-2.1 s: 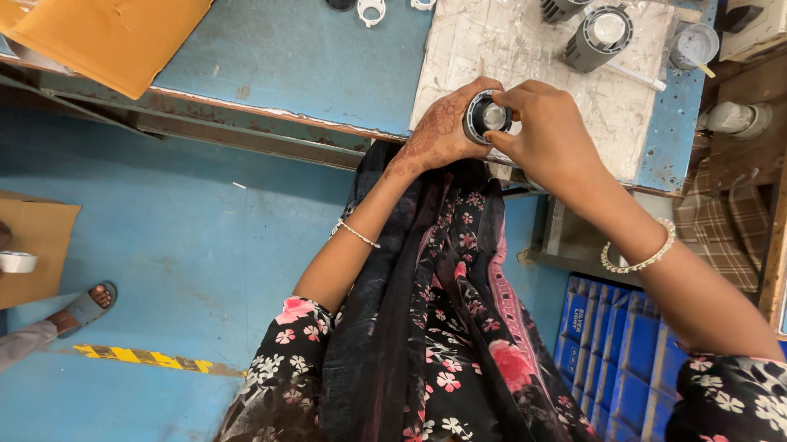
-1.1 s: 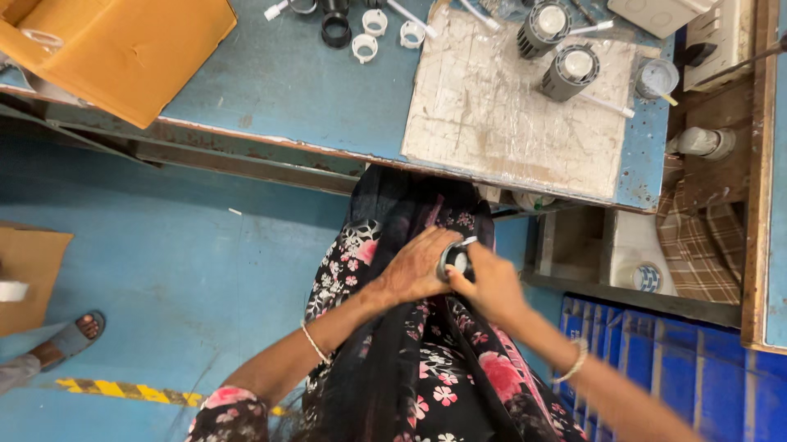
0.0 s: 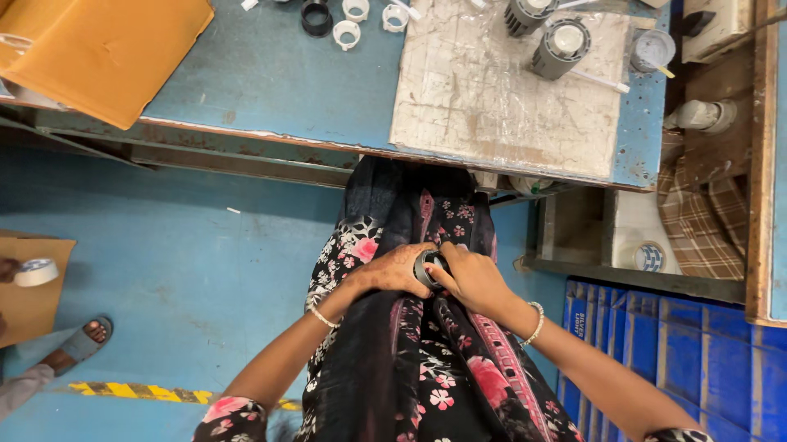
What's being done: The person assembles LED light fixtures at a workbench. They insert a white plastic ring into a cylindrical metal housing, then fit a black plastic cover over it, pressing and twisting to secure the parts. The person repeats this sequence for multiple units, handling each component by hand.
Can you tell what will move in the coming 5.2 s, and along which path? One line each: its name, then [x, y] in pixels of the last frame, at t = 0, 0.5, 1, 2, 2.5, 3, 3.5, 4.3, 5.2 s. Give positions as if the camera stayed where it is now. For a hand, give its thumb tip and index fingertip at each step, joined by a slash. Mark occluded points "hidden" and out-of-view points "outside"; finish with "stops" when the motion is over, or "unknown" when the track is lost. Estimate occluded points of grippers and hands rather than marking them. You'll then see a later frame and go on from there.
grey cylindrical metal LED housing: [428, 269] [436, 281] [441, 281] [454, 225] [457, 208] [465, 213] [468, 206] [477, 146] [464, 114]
black plastic ring cover: [434, 266] [446, 279] [452, 264] [466, 222] [476, 211] [483, 211] [488, 207] [488, 146] [481, 105]
left hand: [428, 296]/[437, 261] [434, 305]/[439, 272] [440, 302]/[441, 256] [463, 259]/[471, 209] [472, 245]/[483, 178] [475, 246]/[488, 177] [481, 242]/[488, 171] [494, 183]/[494, 118] [477, 145]/[478, 93]
right hand: [431, 266]/[445, 259] [442, 264]/[451, 275] [446, 256]/[450, 270] [492, 226]/[488, 212] [475, 239]/[489, 186] [471, 235]/[499, 194] [482, 233]/[506, 190] [487, 172]/[509, 126] [483, 122]/[477, 84]

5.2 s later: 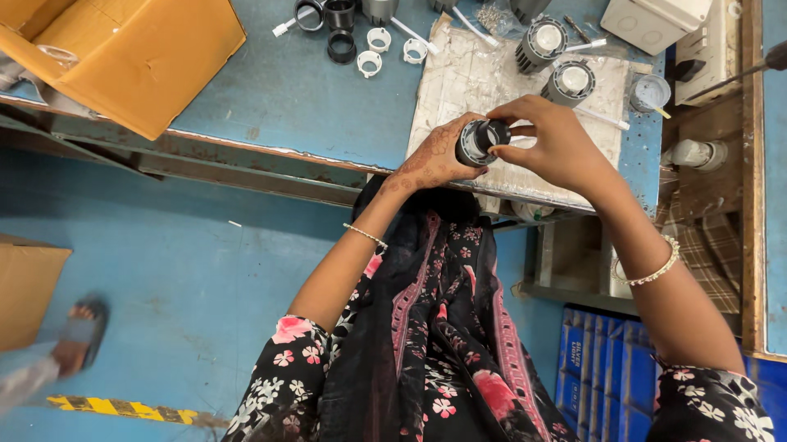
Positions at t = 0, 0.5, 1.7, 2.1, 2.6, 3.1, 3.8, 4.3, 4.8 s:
black plastic ring cover: [492, 136] [486, 140] [485, 143] [486, 143] [486, 144] [491, 144] [459, 59] [443, 47] [443, 47]
black plastic ring cover: [339, 7] [339, 7] [339, 7] [339, 7] [339, 7] [339, 7] [339, 7] [336, 1] [419, 24]
right hand: [493, 152]/[488, 117] [489, 155]/[485, 120] [479, 158]/[490, 128] [483, 160]/[488, 130] [480, 159]/[496, 134] [479, 158]/[507, 145] [436, 73]/[441, 33] outside [387, 47]/outside

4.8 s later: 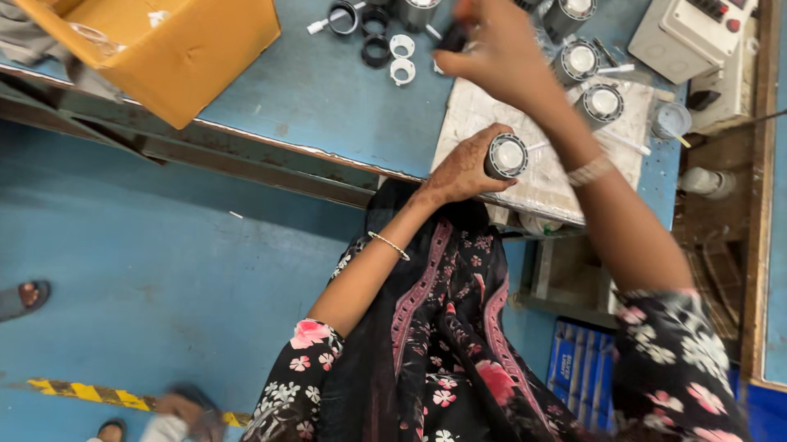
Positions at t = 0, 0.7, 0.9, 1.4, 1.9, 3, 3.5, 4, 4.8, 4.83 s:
grey cylindrical metal LED housing: [505, 157] [499, 156] [500, 156] [500, 158] [501, 159] [502, 160] [501, 159] [503, 161] [501, 178] [502, 178]
black plastic ring cover: [456, 36] [511, 148] [512, 150] [511, 150] [511, 153] [510, 154] [509, 153] [511, 158] [511, 166] [514, 165]
left hand: [516, 184]/[514, 131] [513, 183]/[511, 134] [514, 184]/[512, 134] [514, 185]/[510, 135] [511, 186]/[511, 138] [511, 187]/[514, 137] [504, 184]/[511, 138] [510, 188]/[514, 135] [508, 204]/[517, 145] [511, 206]/[520, 146]
right hand: [425, 56]/[446, 4] [515, 167]/[514, 131] [515, 167]/[514, 134] [510, 166]/[513, 134] [508, 167]/[520, 143] [504, 173]/[522, 147] [501, 163]/[524, 150] [503, 173]/[530, 147] [503, 158]/[526, 156] [508, 156]/[529, 156]

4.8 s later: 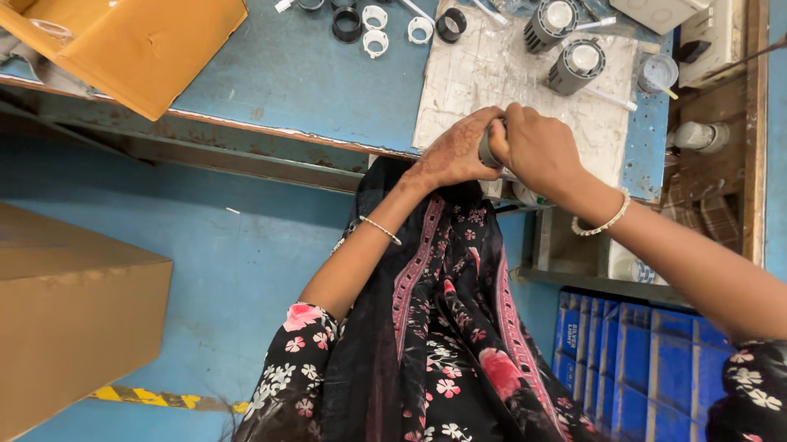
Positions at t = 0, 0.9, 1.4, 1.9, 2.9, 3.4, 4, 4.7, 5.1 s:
grey cylindrical metal LED housing: [489, 146] [449, 309] [451, 312] [457, 311] [462, 306] [463, 293] stops
black plastic ring cover: [500, 133] hidden hidden hidden [471, 304] [476, 290] [475, 289] stops
left hand: [500, 174]/[505, 111] [450, 332]/[443, 292] [453, 341]/[449, 318] [456, 335]/[454, 319] [462, 332]/[453, 298] [466, 321]/[468, 304] [468, 320]/[464, 301] [467, 316]/[468, 298] [458, 314]/[451, 271]
right hand: [492, 122]/[514, 121] [453, 286]/[441, 304] [457, 290]/[457, 310] [467, 298]/[464, 315] [467, 282]/[466, 311] [482, 291]/[473, 303] [480, 284]/[475, 293] [480, 280]/[474, 296] [470, 269]/[479, 300]

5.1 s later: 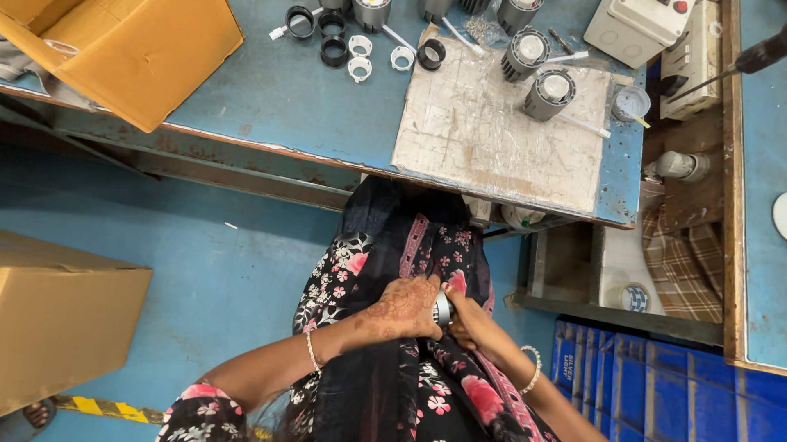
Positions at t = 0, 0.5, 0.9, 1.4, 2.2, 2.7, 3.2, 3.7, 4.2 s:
grey cylindrical metal LED housing: [440, 308] [439, 308] [435, 281] [465, 196] [464, 149] [468, 148] stops
black plastic ring cover: [450, 308] [449, 308] [446, 279] [472, 197] [471, 147] [475, 144] stops
left hand: [436, 334]/[431, 290] [436, 336]/[431, 294] [441, 311]/[442, 270] [477, 223]/[476, 167] [471, 174]/[475, 128] [476, 171]/[476, 124] stops
right hand: [451, 289]/[459, 321] [448, 288]/[447, 315] [452, 283]/[451, 274] [464, 219]/[482, 178] [456, 152]/[485, 139] [465, 158]/[484, 131] [461, 138]/[494, 139] [467, 160]/[490, 141] [474, 165]/[482, 132]

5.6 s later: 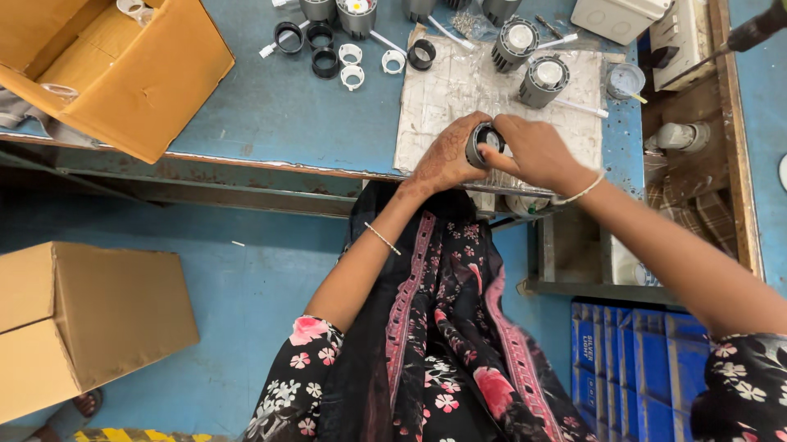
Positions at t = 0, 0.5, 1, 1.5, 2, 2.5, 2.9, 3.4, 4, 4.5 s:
right hand: [476, 147]/[496, 129] [480, 157]/[501, 127] [478, 136]/[504, 143] [477, 131]/[498, 141] [484, 158]/[497, 127] [480, 145]/[506, 141] [487, 158]/[488, 127] [482, 149]/[506, 143] [479, 140]/[503, 152] [487, 163]/[496, 135]

